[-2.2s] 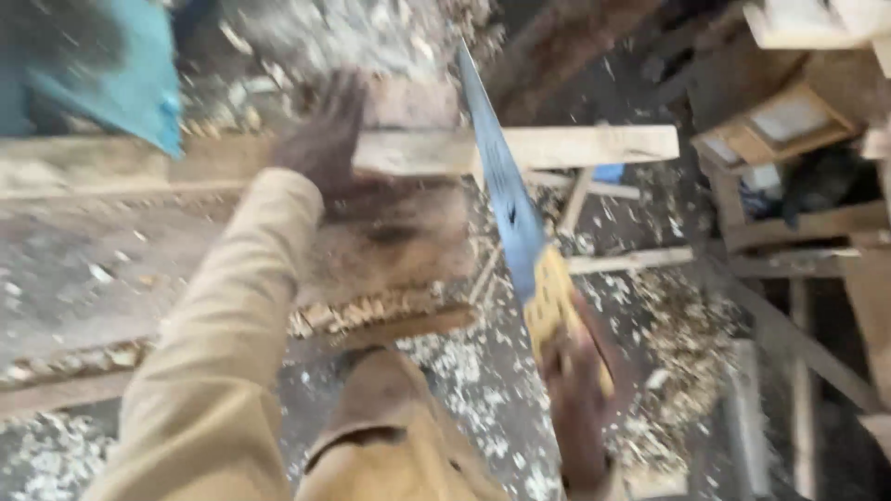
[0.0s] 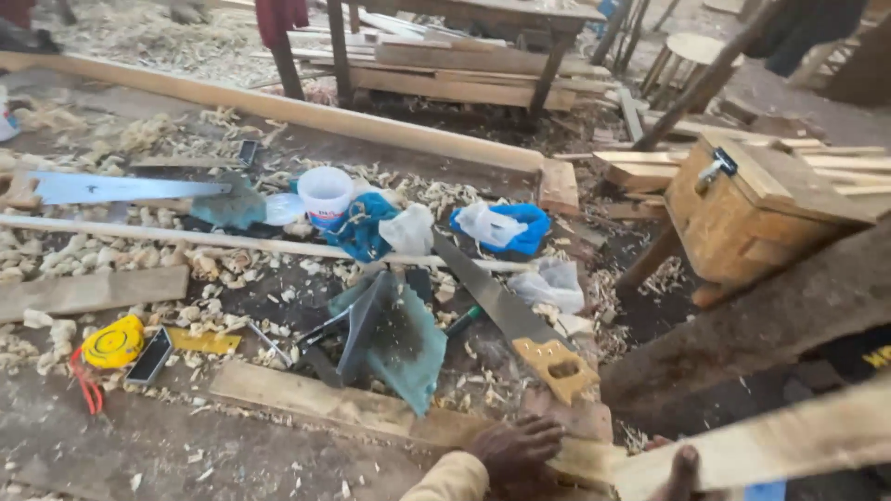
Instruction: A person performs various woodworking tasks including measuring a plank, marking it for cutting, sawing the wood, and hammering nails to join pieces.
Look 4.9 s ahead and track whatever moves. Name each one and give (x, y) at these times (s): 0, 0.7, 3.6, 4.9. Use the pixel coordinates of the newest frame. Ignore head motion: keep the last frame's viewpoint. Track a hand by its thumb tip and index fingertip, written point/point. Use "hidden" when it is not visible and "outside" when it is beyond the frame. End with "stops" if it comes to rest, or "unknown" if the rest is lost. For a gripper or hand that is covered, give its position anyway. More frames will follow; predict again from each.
long wooden plank: (411, 419) (65, 450) stops
short wooden plank offcut: (766, 445) (478, 455) (224, 259) (224, 259)
yellow tape measure: (114, 342) (114, 342) hidden (109, 451)
left hand: (544, 462)/(562, 445) outside (172, 453)/(190, 462) (143, 454)/(147, 435)
right hand: (684, 466)/(663, 463) outside unknown

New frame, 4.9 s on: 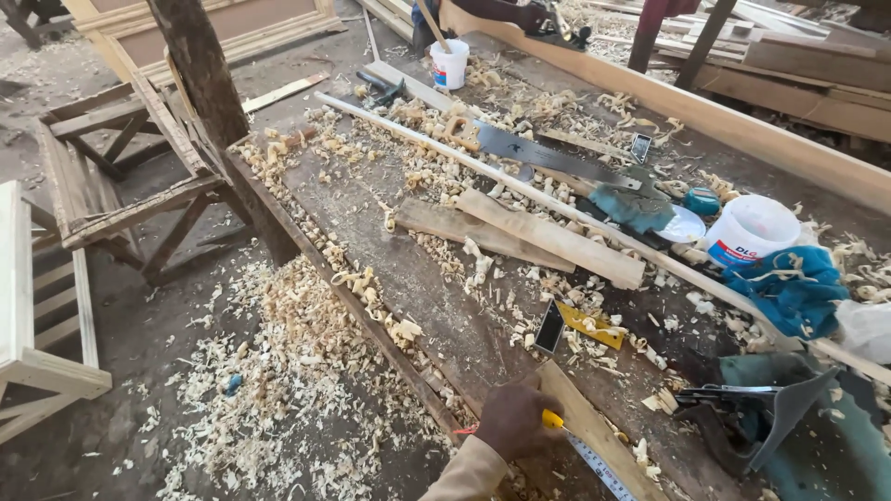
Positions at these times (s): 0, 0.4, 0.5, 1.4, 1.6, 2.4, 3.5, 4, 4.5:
yellow tape measure: (548, 417) (559, 414) (559, 412) (542, 384) (547, 383) (546, 383) (609, 431) (563, 337) (622, 412)
left hand: (570, 437)/(565, 415) (577, 420)/(563, 409) (577, 419)/(563, 410) (561, 390)/(558, 379) (565, 384)/(564, 374) (563, 381)/(556, 377) (657, 440)/(654, 432) (595, 317)/(586, 317) (565, 325)/(552, 319)

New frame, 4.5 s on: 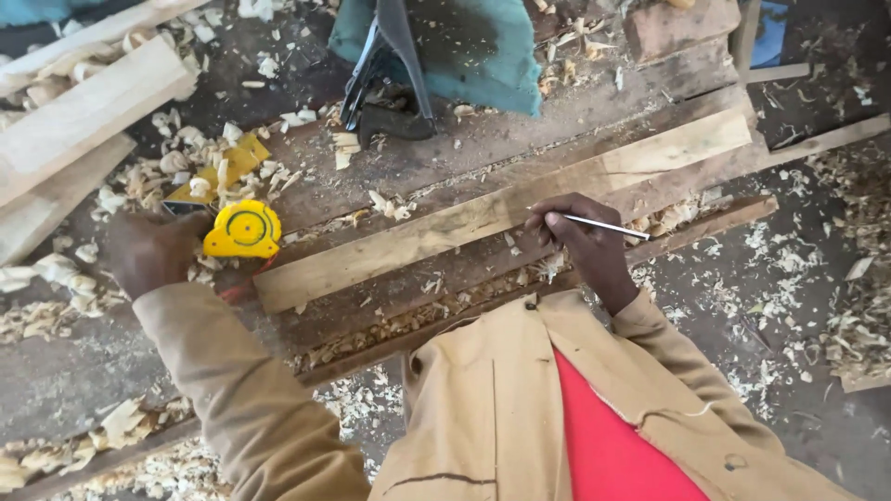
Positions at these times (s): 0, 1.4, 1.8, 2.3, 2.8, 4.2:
long wooden plank: (508, 209) (508, 209) (508, 209) (508, 209) (508, 209) (623, 180)
try square with yellow blade and black handle: (209, 178) (471, 216) (481, 217) (481, 216) (478, 221) (209, 192)
thin silver pencil: (596, 224) (590, 230) (562, 218) (534, 208) (573, 225) (327, 154)
left hand: (204, 219)/(187, 229) (489, 266)/(482, 227) (491, 268)/(481, 211) (488, 272)/(479, 219) (485, 271)/(474, 221) (573, 230)/(554, 176)
right hand: (548, 213)/(532, 210) (546, 212)/(529, 211) (531, 207)/(521, 200) (507, 205)/(495, 190) (527, 232)/(532, 246) outside

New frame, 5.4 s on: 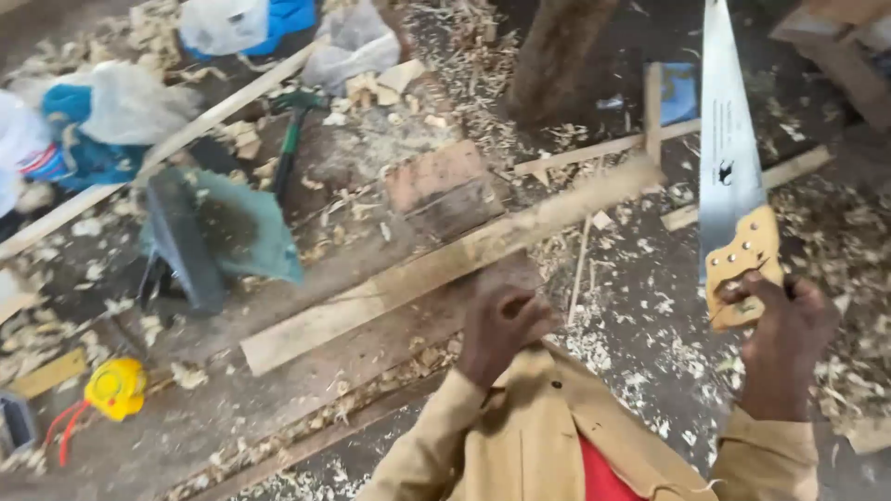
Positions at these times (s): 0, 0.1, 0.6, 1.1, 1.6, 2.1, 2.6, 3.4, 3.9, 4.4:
hand saw with yellow wooden handle: (732, 174) (744, 195) (674, 218) (583, 256) (606, 259) (598, 268) (562, 202) (540, 192) (532, 170) (499, 132)
long wooden plank: (452, 262) (456, 249) (486, 193) (485, 194) (483, 197) (475, 202) (481, 198) (461, 197) (486, 208) (456, 180)
left hand: (542, 286)/(529, 288) (514, 298)/(493, 270) (464, 219)/(473, 193) (512, 205)/(519, 160) (521, 204)/(525, 159) (517, 198)/(522, 157) (493, 209)/(469, 148) (494, 207)/(452, 144) (489, 197)/(454, 151) (487, 206)/(443, 154)
right hand: (739, 271)/(741, 273) (746, 290)/(745, 296) (713, 327)/(714, 327) (644, 362)/(639, 334) (683, 366)/(664, 345) (679, 360)/(669, 343) (617, 245)/(601, 224) (612, 266)/(592, 251) (577, 196)/(566, 168) (561, 187)/(558, 162)

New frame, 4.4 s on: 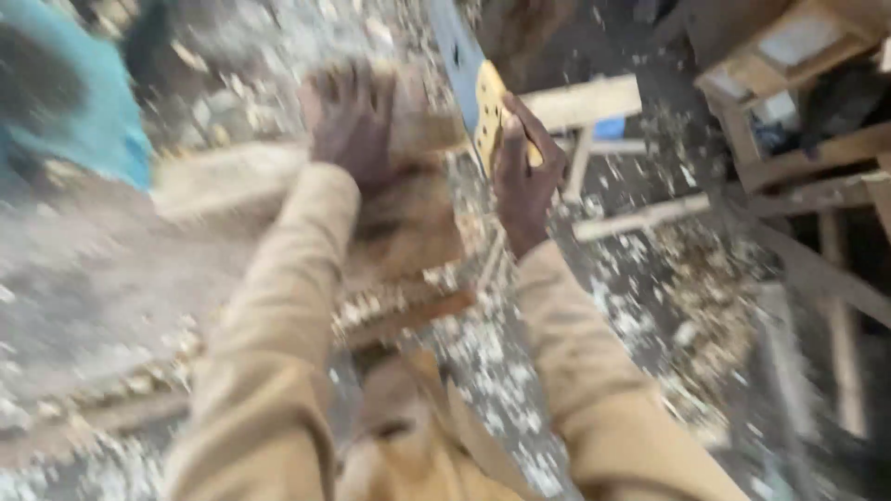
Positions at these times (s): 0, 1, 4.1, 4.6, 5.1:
hand saw with yellow wooden handle: (471, 77) (533, 274) (470, 164) (492, 206) (509, 289)
long wooden plank: (401, 139) (428, 158) (397, 189) (415, 190) (380, 175)
left hand: (430, 177)/(393, 102) (430, 186)/(401, 102) (417, 203)/(395, 131) (415, 209)/(380, 130) (422, 202)/(383, 114)
right hand: (520, 170)/(521, 144) (571, 368)/(571, 334) (521, 225)/(515, 191) (532, 279)/(533, 254) (581, 367)/(569, 333)

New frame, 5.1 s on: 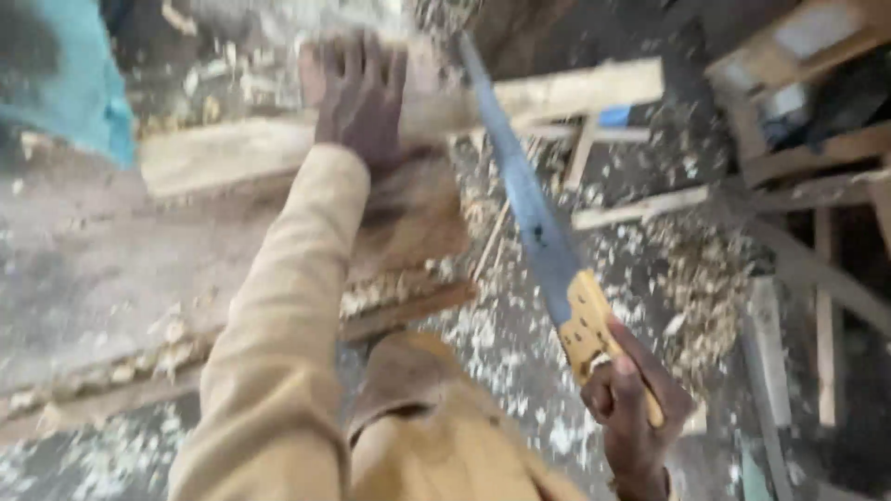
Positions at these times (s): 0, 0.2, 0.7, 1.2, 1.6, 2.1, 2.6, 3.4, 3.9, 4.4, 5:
hand saw with yellow wooden handle: (543, 237) (486, 73) (530, 156) (543, 244) (508, 129) (509, 97) (515, 120) (527, 163) (517, 86) (522, 122) (531, 179)
long wooden plank: (406, 120) (417, 130) (445, 138) (406, 116) (404, 121) (434, 140) (415, 130) (417, 119) (440, 134) (404, 113) (426, 135)
left hand: (448, 151)/(413, 52) (441, 145)/(414, 69) (443, 135)/(408, 51) (443, 147)/(407, 56) (445, 140)/(410, 53) (450, 143)/(419, 58) (431, 148)/(414, 82) (452, 145)/(412, 56) (446, 132)/(414, 45) (434, 135)/(407, 57) (459, 159)/(415, 72)
right hand: (615, 313)/(604, 281) (545, 131)/(540, 107) (574, 221)/(569, 194) (614, 321)/(600, 286) (562, 200)/(553, 166) (555, 131)/(543, 106) (557, 196)/(552, 170) (587, 255)/(568, 216) (557, 112)/(540, 87) (567, 214)/(562, 187) (572, 258)/(567, 234)

